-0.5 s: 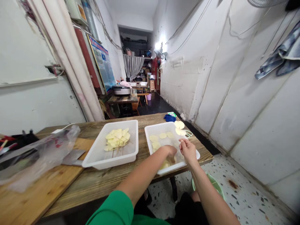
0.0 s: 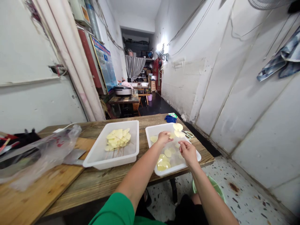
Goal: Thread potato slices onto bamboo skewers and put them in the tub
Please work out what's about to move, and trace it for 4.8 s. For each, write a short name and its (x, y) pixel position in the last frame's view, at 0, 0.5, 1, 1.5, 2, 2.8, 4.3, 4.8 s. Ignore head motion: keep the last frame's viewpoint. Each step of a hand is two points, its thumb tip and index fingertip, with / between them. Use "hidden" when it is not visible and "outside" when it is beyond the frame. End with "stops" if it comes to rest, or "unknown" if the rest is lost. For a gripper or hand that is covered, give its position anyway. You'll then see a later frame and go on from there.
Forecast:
bamboo skewer with potato slices: (179, 133) (168, 138) (182, 131) (183, 132) (185, 131) (183, 131) hidden hidden
small potato slice: (171, 136) (161, 126) (165, 133) (172, 141) hidden hidden hidden hidden
left hand: (172, 134)/(171, 133) (160, 126)/(158, 125) (167, 132)/(167, 131) (178, 137)/(180, 140) (175, 154)/(176, 150) (169, 167)/(171, 162) (163, 137)/(162, 134) unknown
right hand: (180, 142)/(178, 143) (174, 147)/(172, 149) (183, 141)/(180, 141) (181, 140)/(181, 143) stops

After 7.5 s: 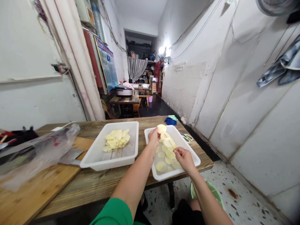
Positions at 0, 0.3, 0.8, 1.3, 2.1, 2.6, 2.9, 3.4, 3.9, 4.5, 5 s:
bamboo skewer with potato slices: (167, 141) (166, 141) (167, 141) (169, 137) (171, 133) (171, 134) (166, 136) (168, 136) (167, 136) (165, 136) (169, 137)
round potato slice: (161, 129) (160, 130) (161, 129) (164, 126) (166, 122) (165, 123) (158, 125) (159, 124) (159, 125) (157, 126) (163, 126)
left hand: (159, 127)/(159, 128) (158, 127)/(158, 128) (159, 128)/(159, 129) (162, 126)/(166, 131) (173, 131)/(174, 134) (167, 127)/(170, 131) (163, 126)/(166, 128) (164, 127)/(169, 128) (162, 126)/(169, 128) (160, 126)/(167, 127) (166, 127)/(174, 131)

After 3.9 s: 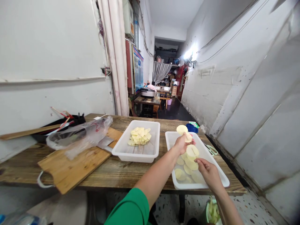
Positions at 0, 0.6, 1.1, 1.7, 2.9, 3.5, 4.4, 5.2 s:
left hand: (185, 132)/(192, 135) (183, 132)/(190, 134) (190, 134)/(198, 140) (178, 129)/(186, 133) (178, 131)/(176, 129) (177, 131)/(176, 130) (181, 132)/(179, 131) (189, 135)/(191, 137)

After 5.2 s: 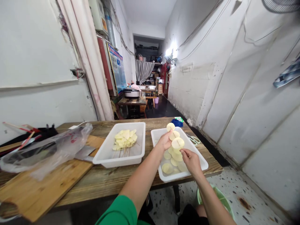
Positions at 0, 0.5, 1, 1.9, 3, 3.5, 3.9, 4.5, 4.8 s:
bamboo skewer with potato slices: (176, 139) (180, 137) (180, 134) (178, 137) (178, 138) (179, 138) (174, 141) stops
round potato slice: (171, 127) (175, 126) (176, 123) (171, 124) (167, 124) (170, 124) (164, 129) stops
left hand: (172, 129)/(175, 131) (178, 133)/(182, 136) (183, 135)/(186, 139) (178, 131)/(181, 133) (181, 136)/(181, 134) (171, 126)/(179, 130) (163, 126)/(164, 125) (158, 124)/(163, 123) (162, 125)/(165, 124)

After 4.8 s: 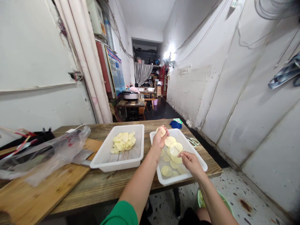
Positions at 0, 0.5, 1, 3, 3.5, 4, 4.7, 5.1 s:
bamboo skewer with potato slices: (172, 144) (172, 144) (172, 144) (122, 143) (122, 143) (122, 143) (122, 143) hidden
round potato slice: (161, 132) (160, 132) (162, 132) (115, 135) hidden hidden hidden hidden
thin bamboo skewer: hidden hidden hidden hidden hidden hidden (213, 132) (182, 127)
left hand: (161, 127)/(163, 126) (153, 127)/(161, 125) (159, 127)/(164, 127) unknown
right hand: (180, 154)/(178, 157) (180, 154)/(178, 157) (181, 154)/(178, 158) (135, 139)/(139, 146) (202, 153)/(203, 157) (198, 158)/(200, 159) (203, 143)/(201, 143) (187, 142)/(185, 144)

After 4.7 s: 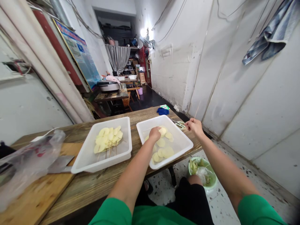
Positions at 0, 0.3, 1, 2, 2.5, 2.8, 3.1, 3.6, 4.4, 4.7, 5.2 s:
thin bamboo skewer: (196, 112) (167, 113) (169, 124) (161, 132) (162, 132) (162, 132) (162, 132) (164, 131) (164, 127) (160, 127) (159, 129)
round potato slice: hidden hidden hidden (151, 122) (152, 122) (152, 122) (154, 121) (159, 122) (161, 121) (157, 123) (155, 124)
left hand: (160, 133)/(161, 129) (162, 139)/(159, 134) (165, 137)/(163, 135) (151, 123)/(149, 123) (152, 123)/(150, 123) (152, 124)/(150, 123) (154, 123)/(152, 123) (158, 122)/(156, 122) (163, 123)/(159, 122) (160, 122)/(156, 124) (157, 123)/(154, 124)
right hand: (188, 124)/(187, 125) (173, 126)/(172, 128) (174, 131)/(174, 131) (169, 139)/(166, 138) (169, 140)/(166, 139) (169, 139)/(166, 139) (170, 139)/(166, 139) (170, 138)/(167, 136) (168, 136)/(167, 134) (164, 132)/(162, 130) (164, 135)/(162, 133)

